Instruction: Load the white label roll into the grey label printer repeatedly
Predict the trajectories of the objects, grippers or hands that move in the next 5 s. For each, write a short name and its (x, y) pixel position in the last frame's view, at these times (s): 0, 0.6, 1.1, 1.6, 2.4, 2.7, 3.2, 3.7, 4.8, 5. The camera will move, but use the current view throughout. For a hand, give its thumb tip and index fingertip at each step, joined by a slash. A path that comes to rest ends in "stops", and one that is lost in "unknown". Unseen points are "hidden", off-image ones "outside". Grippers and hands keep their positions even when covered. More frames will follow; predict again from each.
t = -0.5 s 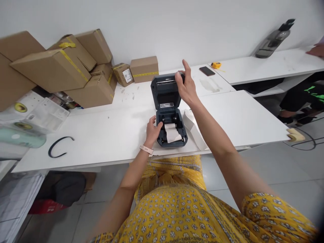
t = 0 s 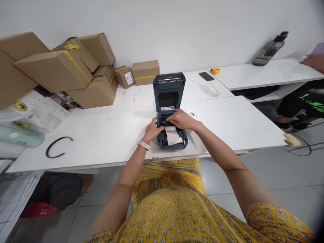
grey label printer: (171, 118) (171, 118) (170, 118) (169, 118) (171, 118) (170, 116) (171, 117) (169, 118) (172, 127) (172, 126)
large white label roll: (191, 115) (191, 115) (191, 115) (191, 115) (180, 113) (169, 124) stops
small white paper roll: (171, 128) (172, 130) (213, 130) (204, 127) stops
left hand: (163, 127)/(158, 117) (161, 129)/(162, 118) (160, 129)/(158, 118) (161, 128)/(156, 117) (161, 128)/(157, 117) (161, 129)/(158, 118) (161, 129)/(157, 118) (161, 128)/(157, 119) (173, 128)/(166, 115) (172, 130)/(164, 117)
right hand: (171, 120)/(166, 122) (171, 131)/(167, 130) (214, 134)/(211, 129) (210, 128)/(205, 117) (184, 123)/(179, 114) (171, 132)/(166, 122) (166, 131)/(164, 122) (171, 66)/(168, 71) (179, 133)/(188, 121) (179, 134)/(184, 125)

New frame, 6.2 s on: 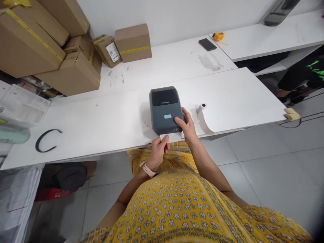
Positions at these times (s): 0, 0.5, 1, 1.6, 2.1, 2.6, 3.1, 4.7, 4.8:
grey label printer: (166, 111) (166, 110) (166, 110) (165, 111) (164, 103) (165, 99) stops
large white label roll: (164, 107) (164, 107) (164, 107) (164, 107) (164, 107) (164, 107) (162, 107) (188, 95) (188, 95)
small white paper roll: (202, 107) (202, 107) (202, 107) (202, 107) (202, 107) (202, 107) (202, 107) (204, 104) (210, 102)
left hand: (170, 134)/(167, 146) (148, 134)/(155, 141) (151, 129)/(151, 120) (152, 129)/(150, 120) (148, 110)/(144, 104) (155, 113)/(152, 106) (154, 114)/(156, 111) stops
right hand: (175, 117)/(181, 106) (169, 124)/(166, 118) (183, 122)/(181, 109) (184, 126)/(183, 111) (177, 73)/(183, 49) (173, 54)/(178, 36) (163, 116)/(155, 105) (203, 110)/(198, 107) (208, 107)/(202, 102)

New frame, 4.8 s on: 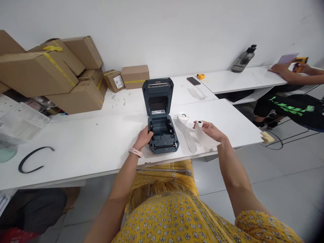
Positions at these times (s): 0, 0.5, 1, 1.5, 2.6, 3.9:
grey label printer: (161, 121) (162, 121) (162, 120) (162, 120) (161, 121) (163, 130)
small white paper roll: (199, 125) (160, 130) (164, 129) (164, 134) stops
left hand: (150, 133)/(153, 130) (152, 133)/(153, 130) (154, 131)/(150, 123) (163, 143)/(165, 137) (168, 157)/(172, 155) (166, 156)/(161, 145)
right hand: (198, 129)/(193, 125) (160, 134)/(160, 132) (165, 133)/(161, 132) (162, 133)/(159, 133) (167, 82)/(160, 84) (171, 140)/(176, 129)

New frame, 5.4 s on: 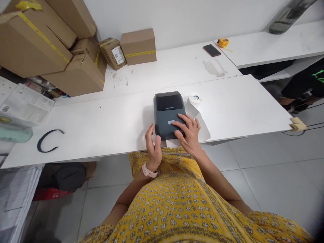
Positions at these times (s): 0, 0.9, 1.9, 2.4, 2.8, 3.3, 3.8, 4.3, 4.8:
grey label printer: (170, 116) (168, 105) (170, 103) stops
large white label roll: (194, 102) (194, 102) (194, 102) (194, 102) (194, 102) (196, 101) (180, 98) (164, 112) (166, 113)
small white paper roll: (169, 118) (169, 118) (168, 114) (227, 120) (209, 112) stops
left hand: (157, 136)/(154, 126) (161, 116)/(155, 107) (158, 117)/(153, 104) (156, 116)/(155, 106) (156, 116)/(155, 106) (156, 116)/(153, 105) (156, 117)/(153, 105) (156, 117)/(153, 105) (156, 117)/(156, 107)
right hand: (176, 131)/(172, 124) (181, 57)/(187, 31) (168, 120)/(163, 118) (226, 125)/(222, 120) (210, 116)/(205, 108) (195, 108)/(191, 96) (183, 105)/(177, 94) (167, 121)/(161, 110) (164, 121)/(160, 110)

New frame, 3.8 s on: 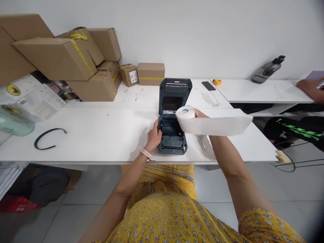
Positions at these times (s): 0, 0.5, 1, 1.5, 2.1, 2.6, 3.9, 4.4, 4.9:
grey label printer: (173, 120) (173, 119) (173, 120) (172, 120) (174, 128) (173, 131) (173, 129) (175, 132) (174, 132)
large white label roll: (185, 117) (169, 126) (169, 128) stops
left hand: (159, 130)/(158, 120) (159, 130)/(158, 119) (159, 130)/(160, 121) (160, 129)/(161, 121) (167, 158)/(172, 158) (167, 160)/(172, 160) (170, 140)/(164, 129) (175, 160)/(175, 171) (176, 158)/(174, 170)
right hand: (186, 123)/(181, 113) (169, 135)/(165, 125) (166, 136)/(163, 125) (184, 76)/(180, 72) (191, 121)/(181, 116) (182, 139)/(188, 127) (182, 140)/(185, 128) (185, 149)/(184, 136) (184, 147)/(181, 136)

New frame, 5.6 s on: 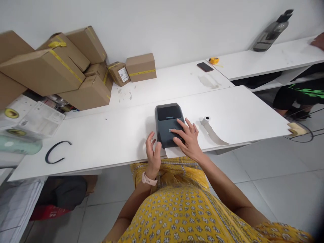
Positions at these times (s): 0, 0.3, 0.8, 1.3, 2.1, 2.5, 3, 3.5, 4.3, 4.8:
grey label printer: (170, 125) (171, 125) (171, 125) (169, 115) (170, 114) (168, 115) (168, 114) (169, 115) (170, 113) (171, 112)
large white label roll: (169, 123) (169, 123) (169, 123) (169, 123) (168, 122) (189, 113) (194, 113) stops
small white paper roll: (207, 120) (207, 120) (207, 120) (207, 120) (207, 120) (207, 120) (207, 120) (207, 120) (168, 123) hidden
left hand: (158, 143)/(154, 134) (160, 140)/(154, 130) (159, 140)/(155, 129) (156, 128)/(153, 123) (159, 128)/(160, 125) (158, 127)/(160, 124) (158, 127)/(160, 125) (158, 127)/(159, 124) (159, 127)/(160, 123) (162, 126)/(159, 121)
right hand: (174, 139)/(171, 132) (188, 138)/(188, 124) (187, 139)/(188, 123) (174, 78)/(180, 59) (167, 129)/(161, 114) (193, 125)/(179, 108) (195, 120)/(188, 109) (209, 126)/(204, 119) (166, 127)/(167, 124) unknown

